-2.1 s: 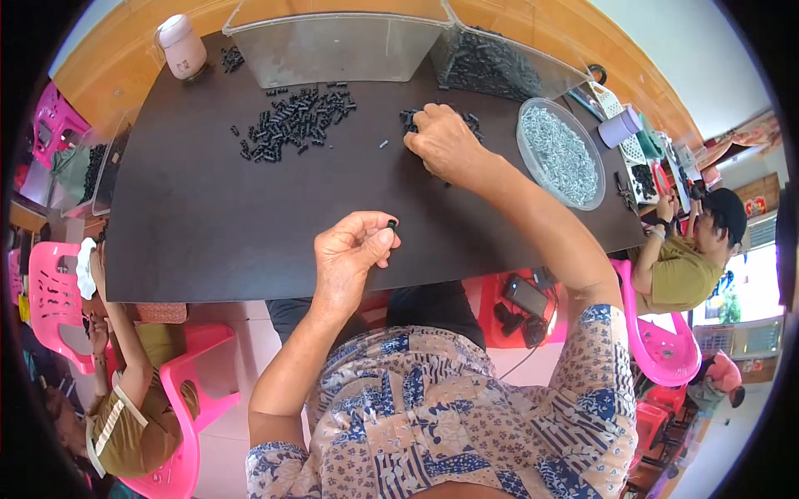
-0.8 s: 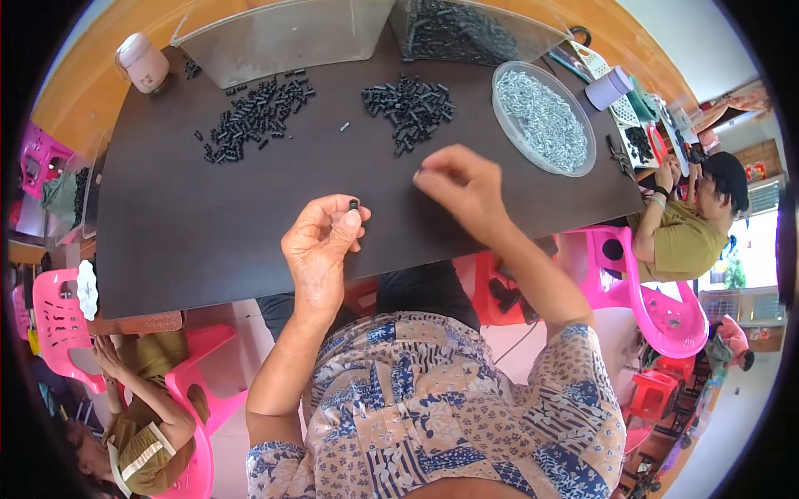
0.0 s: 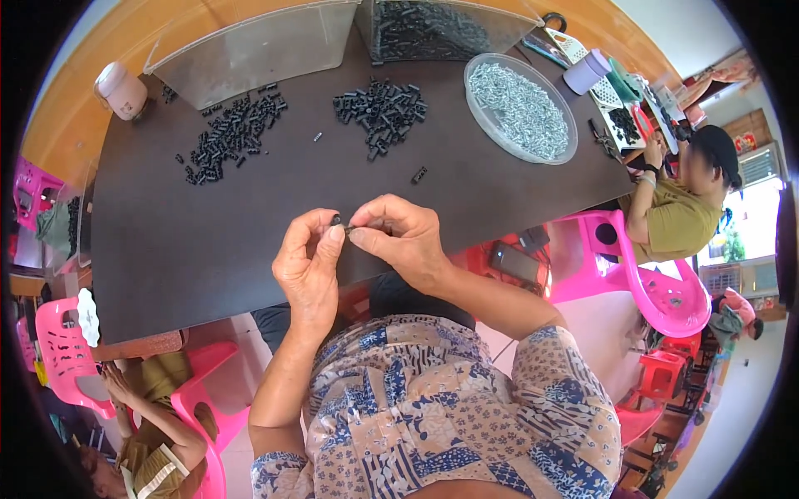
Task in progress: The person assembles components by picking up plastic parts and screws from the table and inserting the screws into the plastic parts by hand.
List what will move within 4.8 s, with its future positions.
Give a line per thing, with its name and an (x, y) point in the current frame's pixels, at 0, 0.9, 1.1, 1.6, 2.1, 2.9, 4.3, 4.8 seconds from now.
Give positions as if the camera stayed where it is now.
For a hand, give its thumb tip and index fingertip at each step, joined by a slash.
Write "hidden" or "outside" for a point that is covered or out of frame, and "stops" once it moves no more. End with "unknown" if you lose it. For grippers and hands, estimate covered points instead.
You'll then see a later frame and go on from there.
black plastic sleeve: (336, 222) (346, 237) (348, 238) (347, 242) (339, 232) (332, 233) (340, 231) (345, 242)
left hand: (339, 228)/(333, 219) (349, 244)/(344, 230) (349, 245)/(345, 230) (348, 250)/(344, 238) (340, 242)/(336, 231) (332, 242)/(328, 228) (325, 233)/(341, 231) (335, 240)/(344, 235)
right hand: (358, 237)/(357, 225) (373, 228)/(363, 222) (373, 230)/(363, 224) (373, 246)/(364, 239) (361, 226)/(352, 214) (349, 226)/(339, 214) (348, 235)/(345, 214) (350, 241)/(344, 228)

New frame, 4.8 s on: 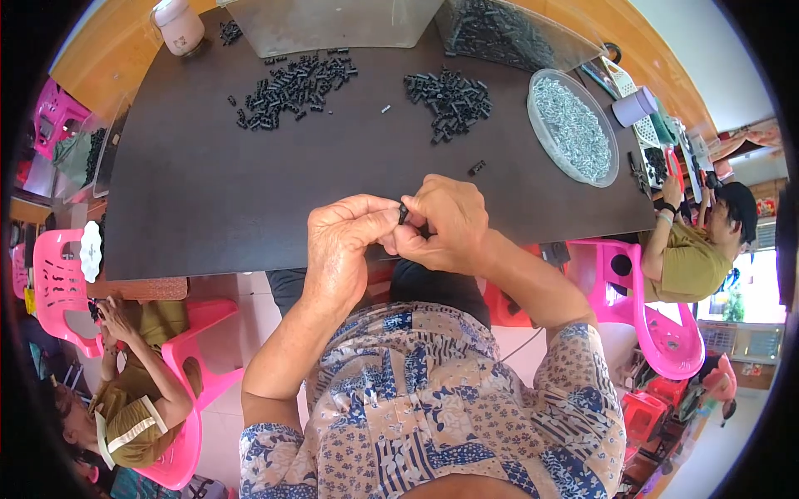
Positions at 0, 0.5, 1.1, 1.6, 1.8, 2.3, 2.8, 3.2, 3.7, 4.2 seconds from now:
black plastic sleeve: (402, 216) (412, 209) (423, 201) (416, 200) (417, 194) (410, 181) (413, 193) hidden hidden hidden
black plastic plunger: (403, 207) (412, 199) (421, 189) (414, 192) hidden hidden hidden hidden hidden hidden
assembled black plastic piece: (476, 167) (478, 172) (450, 186) (440, 187) (436, 185) (432, 176) (431, 190) hidden hidden hidden
left hand: (394, 212)/(402, 209) (392, 205)/(399, 213) (421, 211)/(427, 178) (413, 233)/(424, 180) (418, 237)/(423, 177) (412, 229)/(414, 167) (402, 231)/(422, 179) (386, 189)/(402, 159) (405, 147)/(404, 132) (420, 156)/(412, 146)
right hand: (404, 216)/(407, 201) (475, 179)/(473, 158) (453, 191)/(454, 184) (428, 206)/(441, 198) (426, 205)/(438, 198) (417, 196)/(428, 179) (414, 205)/(433, 203) (455, 147)/(464, 148) outside (476, 71)/(475, 66)

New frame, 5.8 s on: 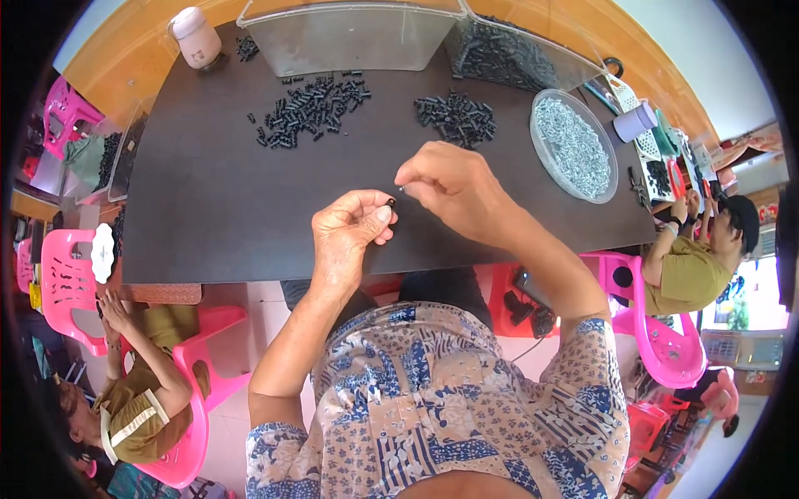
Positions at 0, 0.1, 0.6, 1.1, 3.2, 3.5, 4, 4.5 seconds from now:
black plastic sleeve: (391, 202) (400, 205) (411, 204) (421, 203) (412, 199) (413, 203) (408, 205) (399, 204)
black plastic plunger: hidden hidden hidden hidden (424, 182) (419, 193) (413, 197) (405, 198)
left hand: (387, 207)/(388, 199) (397, 209)/(398, 201) (410, 213)/(413, 204) (418, 207)/(417, 200) (409, 205)/(409, 196) (409, 209)/(409, 198) (409, 212)/(405, 202) (401, 211)/(401, 193)
right hand: (414, 182)/(409, 175) (413, 197)/(409, 191) (425, 228)/(413, 193) (476, 184)/(475, 174) (434, 182)/(427, 172) (430, 192)/(428, 179) (426, 191)/(422, 185) (417, 192)/(417, 185)

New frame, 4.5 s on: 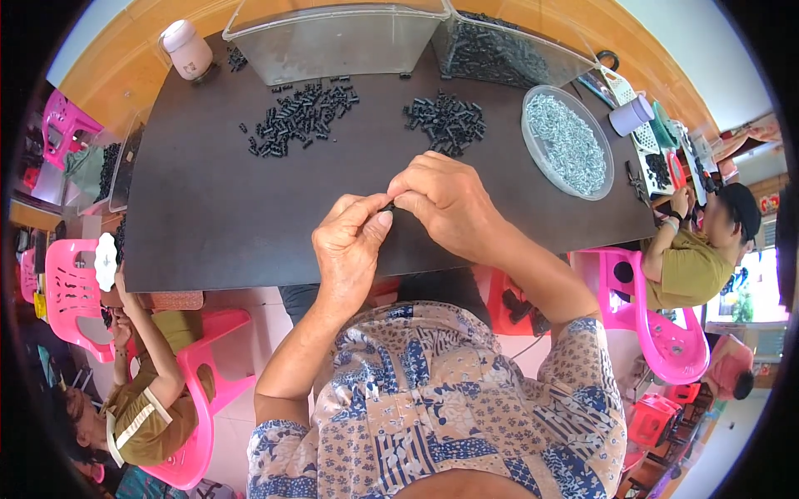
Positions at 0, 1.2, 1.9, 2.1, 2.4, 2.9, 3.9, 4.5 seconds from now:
right hand: (403, 196)/(402, 190) (405, 201)/(404, 190) (401, 207)/(402, 200) (398, 204)/(399, 201) (403, 202)/(398, 201) (398, 208)/(393, 205) (396, 225)/(391, 190) (398, 219)/(394, 188)

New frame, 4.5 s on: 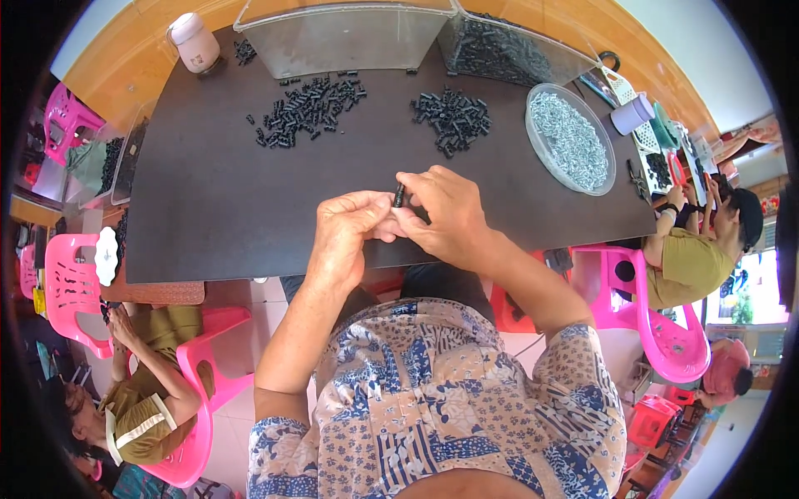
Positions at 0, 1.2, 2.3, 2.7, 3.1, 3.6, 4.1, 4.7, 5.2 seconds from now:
black plastic sleeve: (411, 71) (411, 71) (411, 71) (411, 71) (411, 71) (411, 88) (412, 111) (418, 176) (428, 207)
left hand: (386, 198)/(395, 198) (390, 199)/(399, 202) (388, 202)/(397, 213) (387, 191)/(394, 192) (390, 92)/(398, 82) (408, 78)/(407, 78) (410, 110)/(407, 108) (416, 185)/(413, 171) (424, 211)/(420, 203)
right hand: (407, 209)/(404, 177) (405, 210)/(399, 185) (396, 223)/(404, 210) (451, 148)/(447, 119) (509, 12)/(507, 1) (495, 10)/(505, 4) (477, 115)/(478, 105) (436, 181)/(440, 178) (565, 157)/(562, 159)

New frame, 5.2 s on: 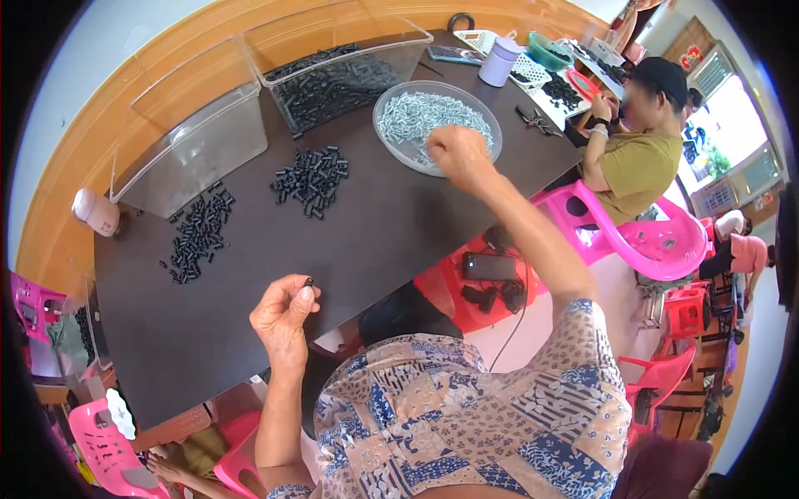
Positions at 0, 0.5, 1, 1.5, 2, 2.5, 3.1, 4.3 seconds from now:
black plastic sleeve: (308, 282) (314, 282) (316, 288) (315, 290) (315, 289) (316, 275) (310, 272) (288, 277)
small silver screw: hidden hidden hidden hidden hidden (381, 159) (314, 265) hidden
left hand: (308, 286)/(305, 279) (315, 290)/(310, 282) (318, 295)/(311, 287) (318, 296)/(312, 289) (318, 294)/(311, 287) (319, 281)/(315, 271) (316, 275)/(313, 266) (293, 279)/(292, 271)
right hand: (431, 152)/(430, 154) (431, 139)/(426, 140) (406, 149)/(404, 147) (402, 148)/(402, 147) (406, 146)/(407, 145) (385, 157)/(384, 155) (321, 264)/(317, 258) (289, 200)/(288, 194)

